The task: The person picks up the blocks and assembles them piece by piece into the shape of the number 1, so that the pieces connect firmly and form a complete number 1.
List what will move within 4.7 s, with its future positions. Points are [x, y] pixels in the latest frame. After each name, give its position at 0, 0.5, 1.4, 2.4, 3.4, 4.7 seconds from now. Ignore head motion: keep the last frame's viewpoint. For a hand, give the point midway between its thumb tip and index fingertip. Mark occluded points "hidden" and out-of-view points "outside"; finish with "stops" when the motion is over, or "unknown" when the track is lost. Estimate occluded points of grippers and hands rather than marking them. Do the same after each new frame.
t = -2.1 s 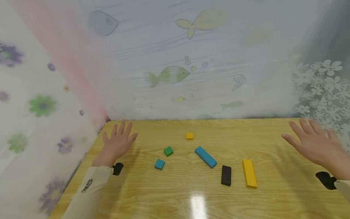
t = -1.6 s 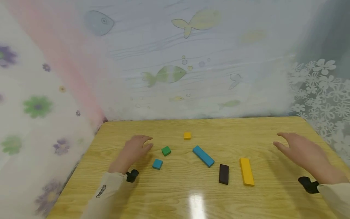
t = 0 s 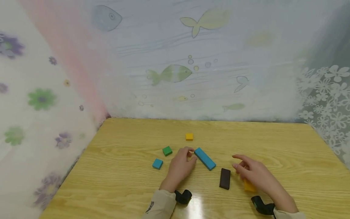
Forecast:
long blue block: [205, 159] [205, 159] [207, 165] [204, 177] [201, 198] [202, 208]
dark brown block: [225, 179] [225, 179] [225, 178] [222, 182] [222, 186] [204, 186]
left hand: [194, 154] [195, 152] [199, 162] [196, 173] [191, 199] [191, 206]
right hand: [230, 160] [226, 163] [220, 173] [212, 173] [213, 179] [198, 181]

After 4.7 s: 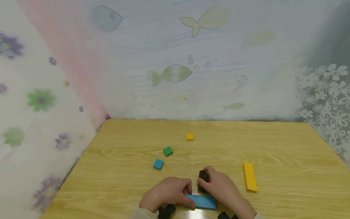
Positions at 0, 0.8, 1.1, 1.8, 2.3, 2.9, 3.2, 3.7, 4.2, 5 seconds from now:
right hand: [198, 176] [196, 181] [195, 184] [195, 185] [195, 185] [195, 184] [202, 175] [221, 162] [239, 156] [244, 165]

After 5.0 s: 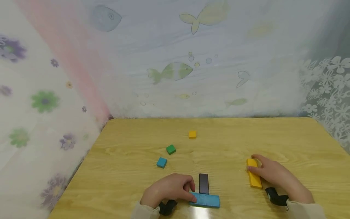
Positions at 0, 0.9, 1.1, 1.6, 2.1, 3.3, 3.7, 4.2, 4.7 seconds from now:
long yellow block: [254, 173] [250, 170] [250, 169] [248, 166] [237, 162] [218, 157] [218, 157] [211, 157] [208, 159]
right hand: [247, 161] [244, 161] [244, 159] [243, 156] [232, 152] [216, 147] [215, 148] [207, 148] [204, 151]

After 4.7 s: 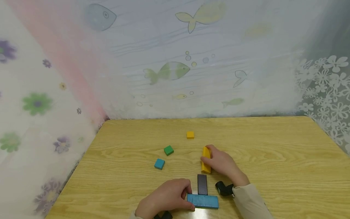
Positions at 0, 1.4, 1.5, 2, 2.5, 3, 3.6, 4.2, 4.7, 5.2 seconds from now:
right hand: [202, 151] [198, 156] [197, 156] [197, 156] [197, 156] [197, 156] [197, 156] [197, 156] [198, 153] [207, 146]

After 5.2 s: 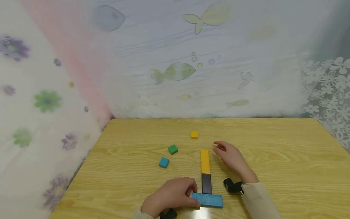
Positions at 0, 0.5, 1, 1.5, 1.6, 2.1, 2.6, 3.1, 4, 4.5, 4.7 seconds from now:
small yellow square block: [195, 134] [195, 134] [195, 134] [194, 135] [194, 135] [195, 137] [200, 136] [203, 139] [206, 141] stops
right hand: [211, 146] [204, 138] [197, 134] [192, 133] [191, 133] [192, 136] [196, 134] [202, 138] [205, 139] stops

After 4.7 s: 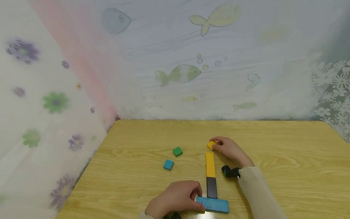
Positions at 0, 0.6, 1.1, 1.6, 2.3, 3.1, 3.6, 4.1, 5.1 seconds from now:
small blue square block: [168, 165] [168, 165] [168, 165] [168, 165] [168, 165] [168, 165] [168, 165] [168, 165] [181, 167]

